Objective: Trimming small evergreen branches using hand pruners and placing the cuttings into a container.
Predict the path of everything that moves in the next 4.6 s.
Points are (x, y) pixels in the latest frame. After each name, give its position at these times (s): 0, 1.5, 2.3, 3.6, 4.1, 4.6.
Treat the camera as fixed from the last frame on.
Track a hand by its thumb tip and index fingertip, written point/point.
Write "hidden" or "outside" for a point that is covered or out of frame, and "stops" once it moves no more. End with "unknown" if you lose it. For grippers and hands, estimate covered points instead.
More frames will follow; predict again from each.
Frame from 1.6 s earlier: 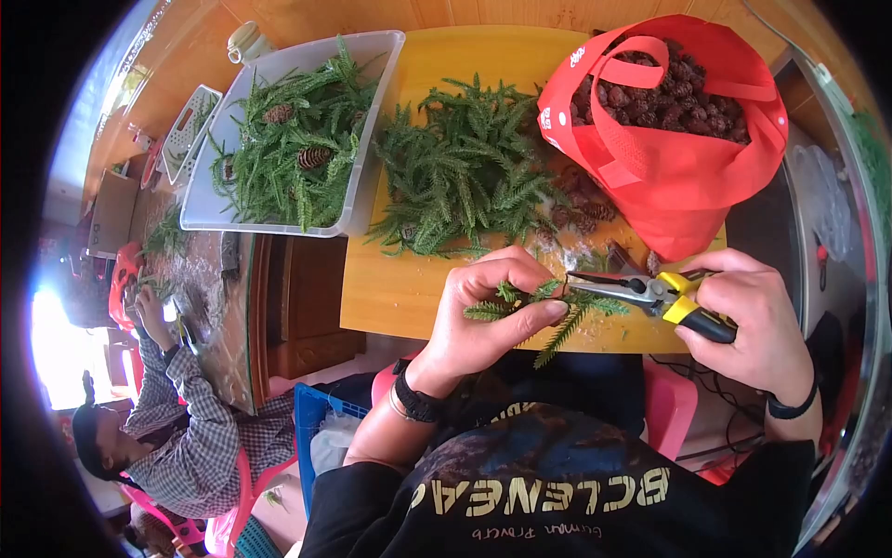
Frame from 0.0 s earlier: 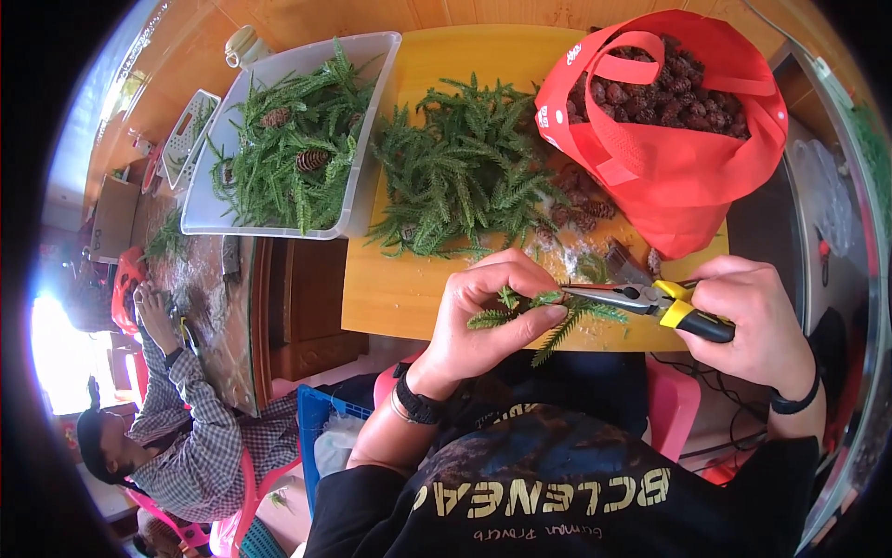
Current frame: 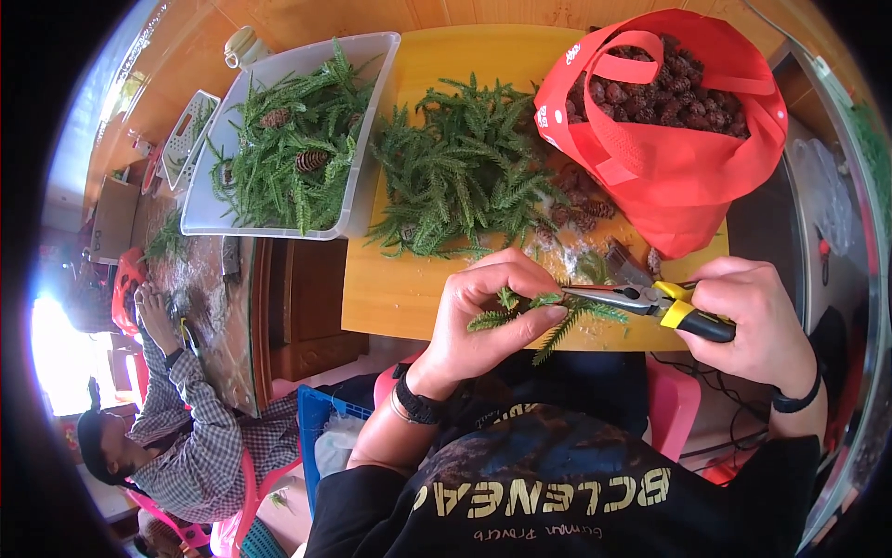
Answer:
yellow and black pliers: (658, 301) (657, 264) (633, 288) (627, 292) (627, 295) (639, 278)
evergreen sprig with pine cone: (549, 310) (533, 292) (528, 300) stops
left hand: (559, 313)/(551, 305) (528, 298)/(525, 289) (538, 307)/(520, 300) (533, 311)/(515, 303) (538, 314)/(518, 307) (540, 325)/(509, 300)
right hand: (689, 327)/(710, 313) (684, 315)/(696, 283) (656, 324)/(680, 305) (652, 326)/(676, 307) (661, 324)/(681, 307) (665, 319)/(678, 301)

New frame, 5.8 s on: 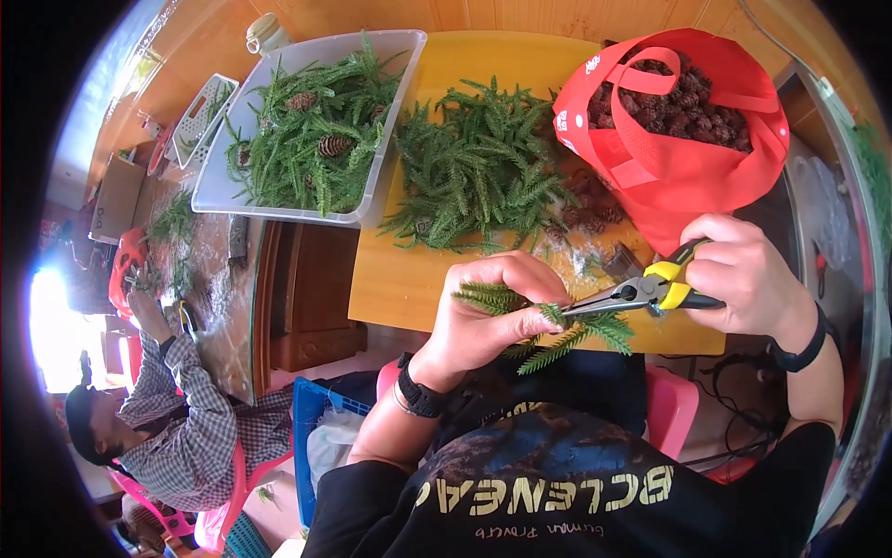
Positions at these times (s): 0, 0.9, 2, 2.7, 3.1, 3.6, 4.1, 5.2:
yellow and black pliers: (655, 290) (655, 272) (653, 273) (716, 279) (708, 286) (703, 286) (686, 289) hidden
evergreen sprig with pine cone: (553, 319) (553, 297) (564, 292) (481, 217) (488, 210) (382, 167) (246, 92) hidden
left hand: (564, 329)/(544, 309) (551, 307)/(543, 281) (570, 314)/(569, 282) (481, 226)/(473, 188) (484, 211)/(479, 182) (373, 150)/(369, 139) (221, 83)/(220, 86) (561, 267)/(578, 240)
right hand: (691, 297)/(711, 284) (682, 305)/(699, 285) (687, 302)/(708, 286) (717, 309)/(725, 304) (711, 315)/(725, 310) (711, 312)/(729, 308) (697, 320)/(715, 313) (662, 268)/(664, 259)

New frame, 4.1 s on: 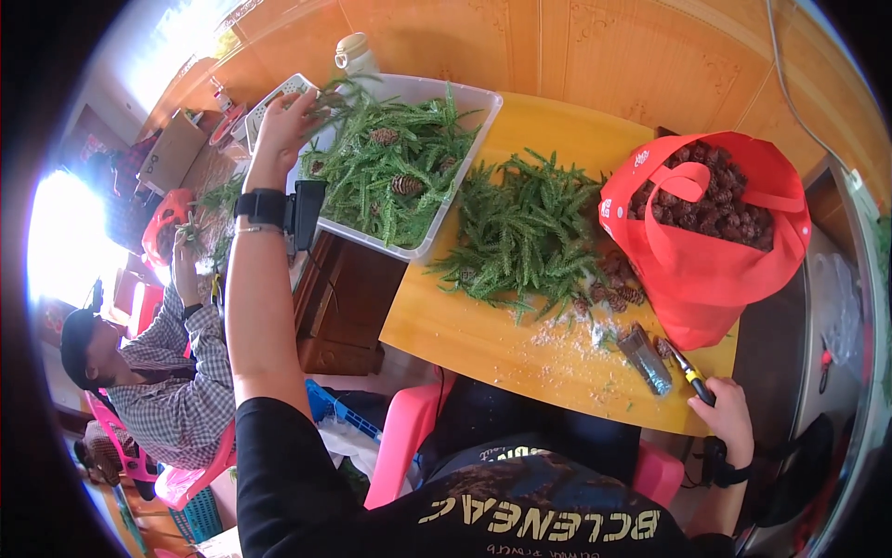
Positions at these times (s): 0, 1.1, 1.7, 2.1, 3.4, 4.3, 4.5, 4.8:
thin wire piece: hidden hidden hidden hidden hidden (611, 334) (586, 350) (585, 346)
left hand: (312, 90)/(308, 91) (579, 335)/(599, 314) (564, 329)/(581, 319) (570, 346)/(579, 330) (557, 335)/(560, 320) (574, 343)/(581, 307) (580, 354)/(582, 311) (585, 366)/(580, 320)
right hand: (693, 403)/(711, 399) (668, 350)/(672, 343) (636, 325)/(643, 321) (642, 320)/(644, 322) (615, 311)/(621, 310) (628, 349)/(617, 328) (615, 360)/(614, 348) (612, 357)/(614, 348)

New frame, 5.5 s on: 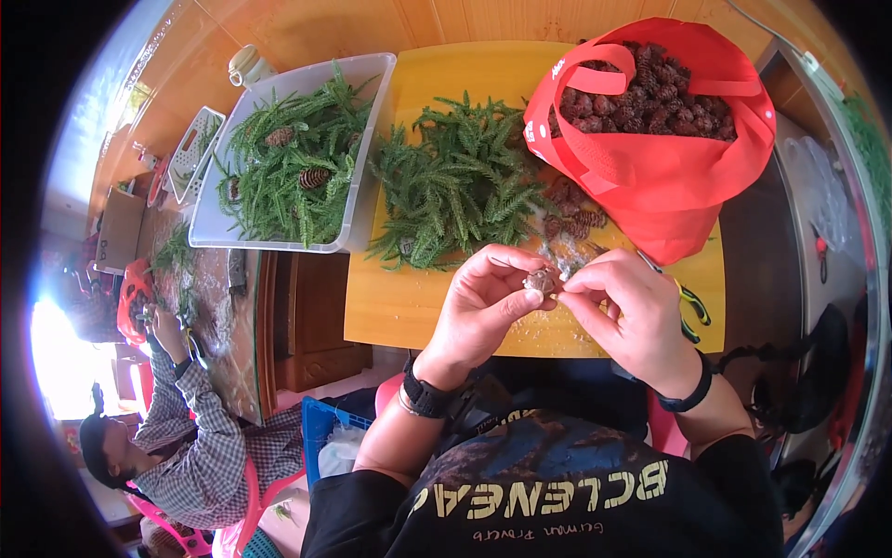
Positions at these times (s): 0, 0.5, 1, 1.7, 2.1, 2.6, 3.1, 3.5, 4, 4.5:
small brown pine cone: (539, 283) (542, 289) (540, 300) (553, 304) (562, 314) (565, 310) (544, 295) (554, 307) (562, 306) (566, 307)
thin wire piece: (557, 290) (559, 284) (560, 290) (576, 313) (585, 325) (587, 321) (560, 298) (567, 294) (578, 288) (584, 282)
left hand: (535, 297)/(531, 262) (521, 296)/(532, 272) (515, 283)/(531, 284) (544, 301)/(554, 288) (557, 312)/(568, 300) (560, 308)/(571, 297) (537, 290)/(553, 278) (543, 299)/(558, 290) (553, 299)/(564, 295) (559, 306)/(568, 296)
right hand: (569, 295)/(582, 285) (576, 285)/(581, 271) (573, 292)/(569, 268) (573, 272)/(557, 240) (558, 275)/(559, 277) (565, 263)/(562, 269) (571, 301)/(547, 262) (582, 334)/(556, 275) (583, 317)/(574, 287) (588, 308)/(592, 294)

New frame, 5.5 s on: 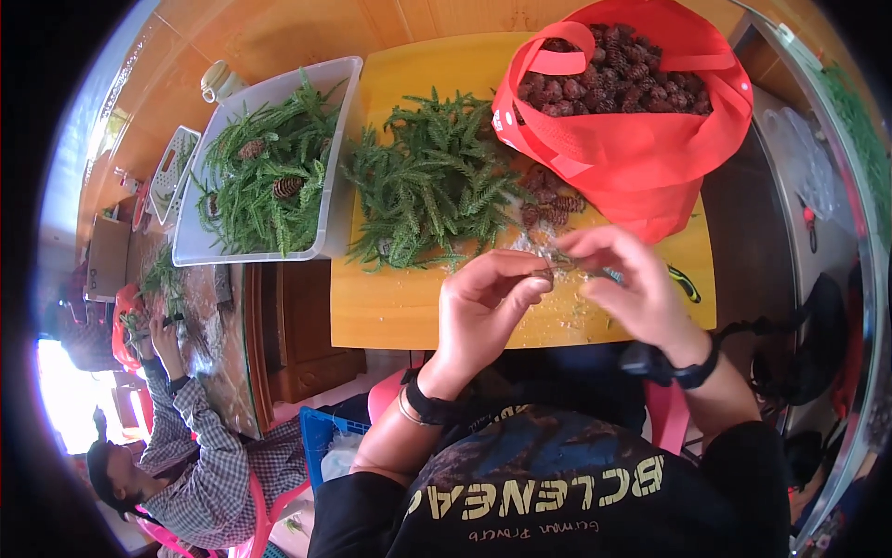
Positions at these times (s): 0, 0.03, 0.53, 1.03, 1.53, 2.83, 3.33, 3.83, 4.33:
yellow and black pliers: (676, 279) (675, 278) (664, 268) (688, 252) (619, 269) (602, 272) stops
small brown pine cone: (541, 278) (537, 278) (528, 267) (513, 265) (497, 267) (506, 265) (509, 267) (514, 267) (514, 260)
thin wire piece: hidden hidden hidden (532, 235) (513, 235) (505, 235) (508, 237) stops
left hand: (542, 279)/(542, 265) (536, 279)/(537, 265) (515, 267)/(523, 249) (503, 268)/(504, 246) (489, 271)/(488, 246) (495, 269)/(491, 244) (496, 269)/(498, 248) (501, 269)/(504, 253) (511, 267)/(509, 250)
right hand: (589, 281)/(590, 258) (603, 283)/(604, 253) (683, 302)/(688, 268) (712, 300)/(718, 290) (646, 316)/(648, 297) (621, 321)/(625, 303) (621, 316)/(633, 307) stops

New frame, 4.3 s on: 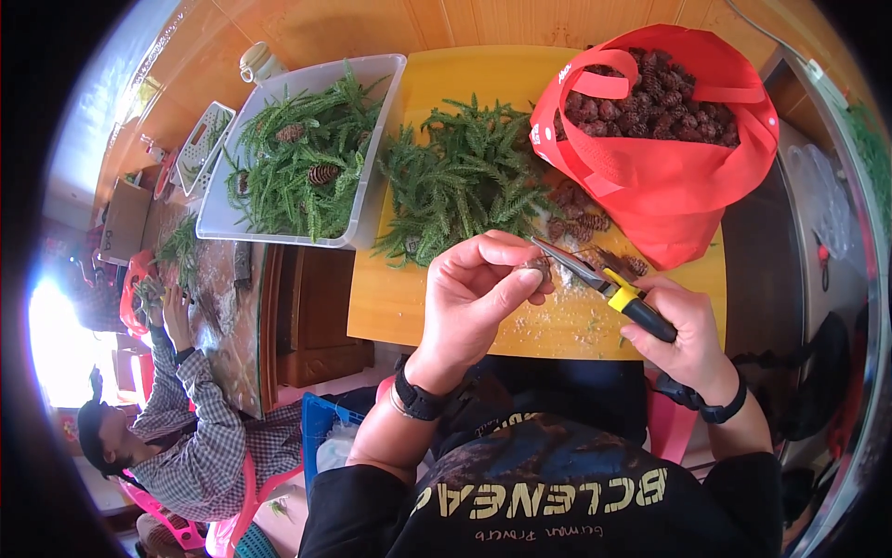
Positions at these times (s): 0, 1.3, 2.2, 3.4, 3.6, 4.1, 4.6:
yellow and black pliers: (616, 289) (617, 279) (617, 276) hidden hidden (690, 291) (690, 291)
small brown pine cone: (537, 271) (534, 258) (523, 253) (563, 296) (557, 299) (582, 287) (604, 276)
thin wire piece: (538, 251) (553, 240) hidden (574, 270) (570, 266) hidden hidden
left hand: (533, 277)/(533, 261) (536, 266)/(525, 233) (532, 268)/(519, 241) (559, 314)/(569, 269) (559, 315)/(568, 267) (560, 306)/(551, 270) (511, 235)/(502, 193)
right hand: (625, 334)/(648, 327) (631, 322)/(635, 305) (631, 331)/(638, 311) (582, 316)/(565, 252) (581, 311)/(560, 260) (573, 283)/(554, 273) (615, 244)/(596, 259)

